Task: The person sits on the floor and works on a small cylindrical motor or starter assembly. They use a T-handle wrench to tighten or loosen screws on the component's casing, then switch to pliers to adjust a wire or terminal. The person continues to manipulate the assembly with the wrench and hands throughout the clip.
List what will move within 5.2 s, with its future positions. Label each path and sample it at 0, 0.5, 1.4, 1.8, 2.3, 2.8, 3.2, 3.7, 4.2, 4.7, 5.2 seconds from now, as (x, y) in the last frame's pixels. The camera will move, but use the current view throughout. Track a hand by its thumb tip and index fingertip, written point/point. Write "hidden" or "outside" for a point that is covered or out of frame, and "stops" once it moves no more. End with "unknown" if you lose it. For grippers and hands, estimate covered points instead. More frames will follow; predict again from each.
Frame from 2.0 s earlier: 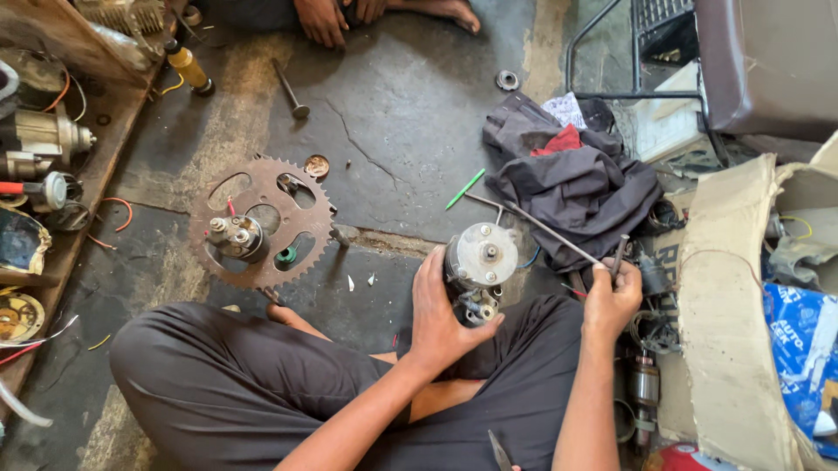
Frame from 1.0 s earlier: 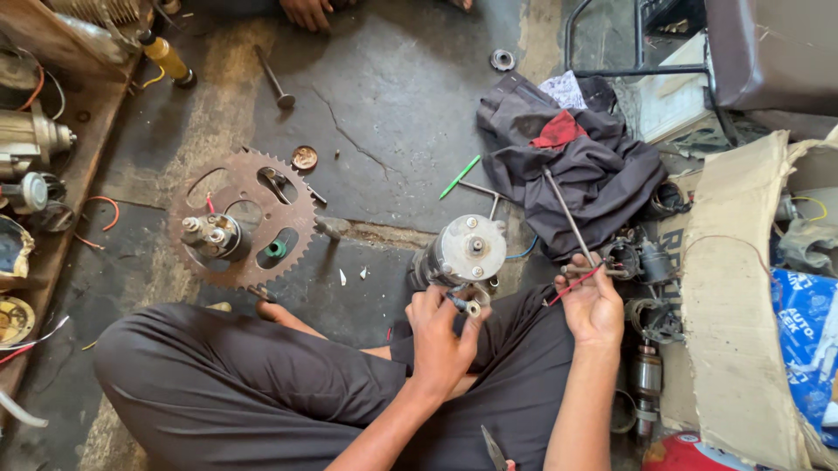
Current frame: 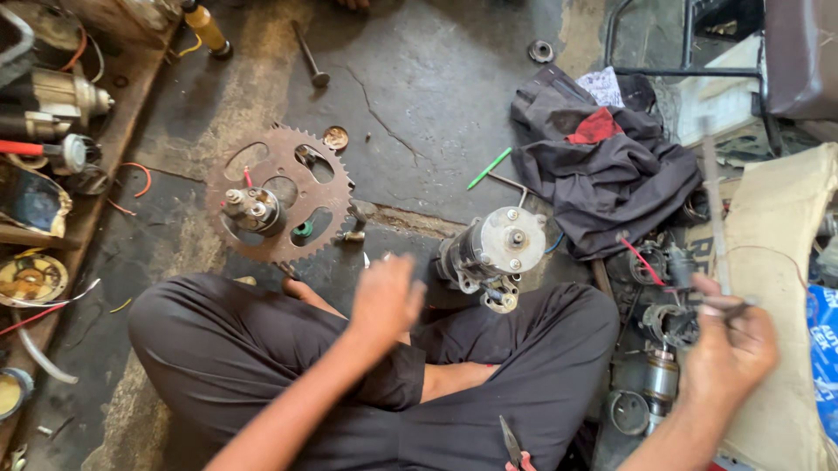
smaller T-handle socket wrench: (716, 216) (726, 274) (756, 345) (733, 431) (717, 381) (684, 236) (686, 189) (557, 199) (566, 200) stops
long dark T-handle socket wrench: hidden hidden hidden hidden hidden hidden hidden hidden hidden (693, 254) (712, 209)
dark grey cloth: (605, 166) (598, 168) (599, 184) stops
left hand: (422, 285)/(412, 262) (604, 244)/(592, 206) (565, 331)/(559, 314) (538, 265)/(451, 230) (511, 289)/(476, 214) (493, 291)/(496, 212) (471, 296)/(489, 223) (469, 296)/(488, 226) (465, 295)/(483, 226) (467, 293)/(487, 224) (475, 290)/(492, 222)
right hand: (704, 307)/(715, 308) (743, 389)/(750, 384) (751, 393)/(758, 410) (821, 368)/(801, 372) outside outside outside (605, 200)/(626, 195) (516, 199)/(525, 202) (831, 262)/(805, 236) outside

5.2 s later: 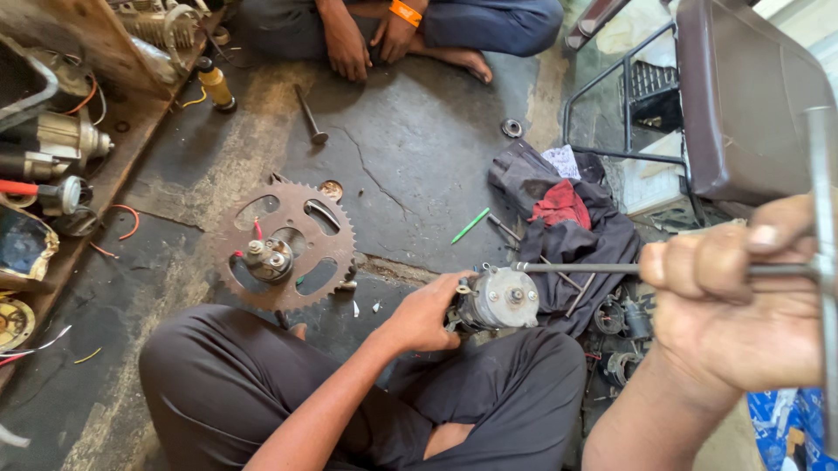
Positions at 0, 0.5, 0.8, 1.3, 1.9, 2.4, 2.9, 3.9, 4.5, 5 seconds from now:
cylindrical starter motor: (500, 300) (503, 304) (502, 303) (499, 302) (500, 304) (496, 299) (496, 303) (489, 309) (471, 315) (476, 313)
long dark T-handle socket wrench: (668, 270) (616, 258) (630, 241) (615, 207) (614, 219) (617, 188) (613, 212) (609, 242) (635, 247) (608, 245)
left hand: (458, 338)/(474, 273) (456, 342)/(475, 275) (456, 342)/(473, 275) (459, 341)/(467, 268) (452, 341)/(471, 280) (449, 335)/(474, 280) (446, 340)/(474, 275) (439, 339)/(473, 281) (426, 337)/(464, 282) (430, 338)/(465, 282)
right hand: outside/(762, 268) (758, 253)/(666, 246) (790, 212)/(702, 224) (675, 197)/(670, 145) (647, 173)/(670, 179) (612, 165)/(666, 139) (655, 139)/(633, 154) (690, 235)/(684, 141) (731, 258)/(680, 233) (686, 183)/(662, 255)

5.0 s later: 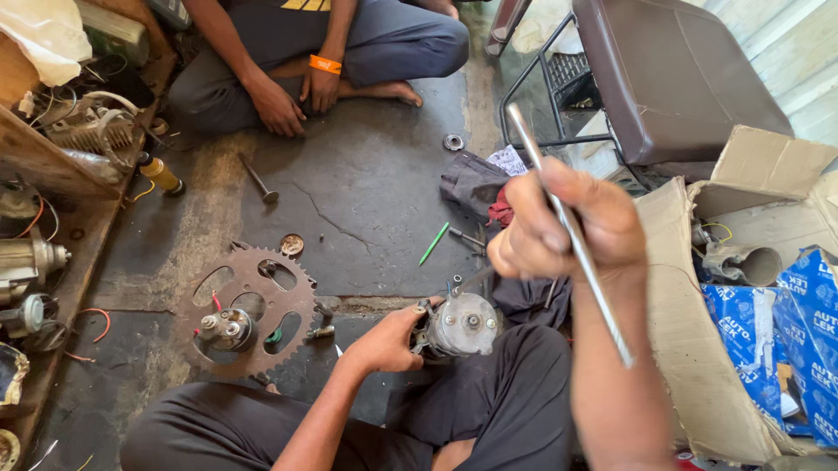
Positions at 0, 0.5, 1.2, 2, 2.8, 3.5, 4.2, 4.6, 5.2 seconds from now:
long dark T-handle socket wrench: (524, 242) (489, 248) (493, 258) (518, 268) (523, 248) (522, 246) (529, 250) (529, 244) (534, 237)
right hand: (572, 172)/(572, 241) (469, 230)/(488, 227) (500, 168)/(526, 175) (525, 210)/(516, 215) (521, 246)/(542, 242) (535, 227)/(556, 216) (552, 235)/(550, 229) (577, 233)/(590, 203) (608, 214)/(568, 191)

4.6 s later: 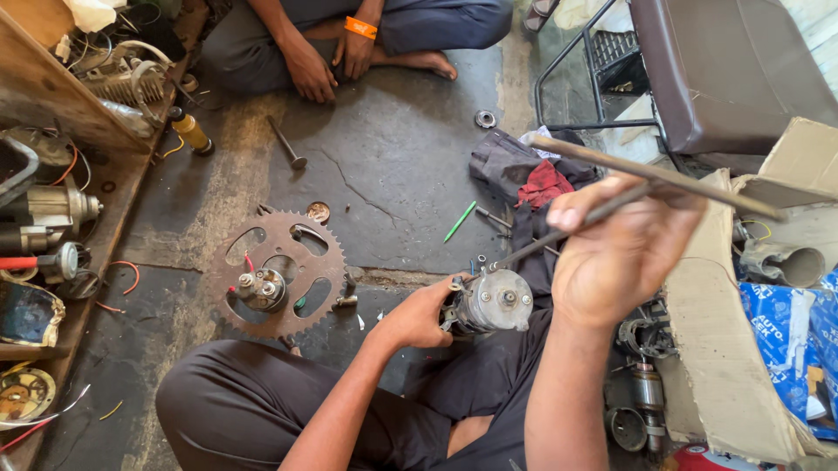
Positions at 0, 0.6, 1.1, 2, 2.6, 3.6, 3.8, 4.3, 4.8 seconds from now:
long dark T-handle socket wrench: (579, 222) (582, 217) (587, 221) (587, 222) (591, 220) (597, 220) (603, 217) (604, 221) (657, 280)
right hand: (635, 213)/(648, 183) (666, 196)/(624, 170) (657, 200)/(639, 188) (668, 187)/(629, 174) (664, 200)/(608, 191) (698, 226)/(655, 181) (647, 202)/(641, 200) (718, 224)/(649, 178) outside/(798, 196)

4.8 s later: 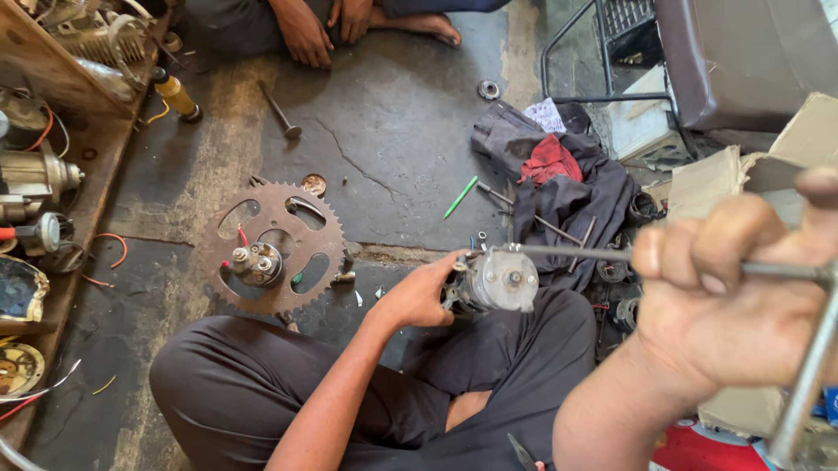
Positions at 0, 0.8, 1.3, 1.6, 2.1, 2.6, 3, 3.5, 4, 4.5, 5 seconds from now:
long dark T-handle socket wrench: (668, 260) (685, 318) (683, 298) (674, 296) (657, 303) (671, 293) (634, 269) (646, 266) (646, 318) (645, 296) (658, 274)
right hand: outside/(827, 175) (817, 309)/(765, 269) outside/(782, 226) outside/(741, 242) (674, 263)/(720, 277) (764, 343)/(724, 297) (767, 283)/(698, 245) (734, 271)/(682, 239) (683, 347)/(667, 338) (695, 304)/(685, 287) (690, 277)/(697, 272)

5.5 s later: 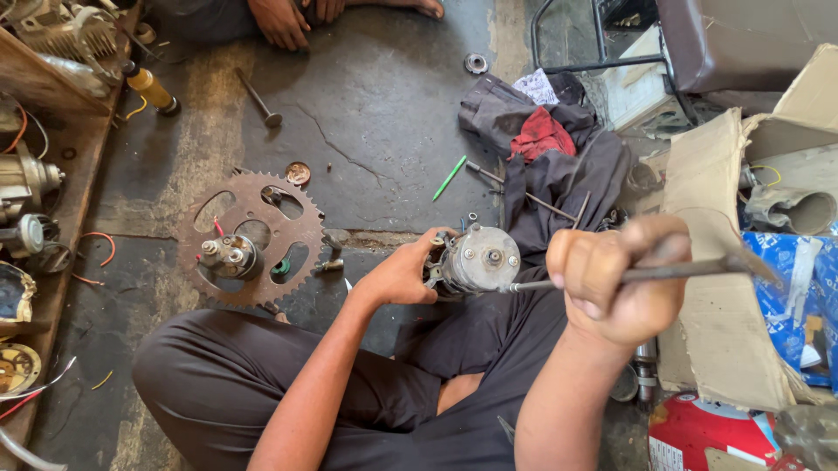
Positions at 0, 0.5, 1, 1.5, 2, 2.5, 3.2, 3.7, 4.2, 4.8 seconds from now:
long dark T-handle socket wrench: (626, 275) (634, 273) (631, 262) (624, 268) (625, 281) (639, 269) (634, 277) (630, 273) (629, 268) (733, 358)
left hand: (436, 296)/(457, 233) (436, 296)/(458, 234) (435, 295)/(458, 231) (434, 295)/(457, 223) (433, 295)/(457, 225) (436, 295)/(459, 226) (436, 295)/(459, 229) (436, 294)/(458, 228) (437, 295)/(459, 229) (441, 296)/(450, 217)
right hand: (683, 250)/(638, 237) (680, 281)/(685, 262) (672, 265)/(689, 237) (709, 245)/(667, 205) (713, 278)/(665, 272) (701, 273)/(692, 254) (666, 294)/(684, 268) (714, 254)/(647, 233) (691, 265)/(637, 247) (837, 355)/(794, 299)

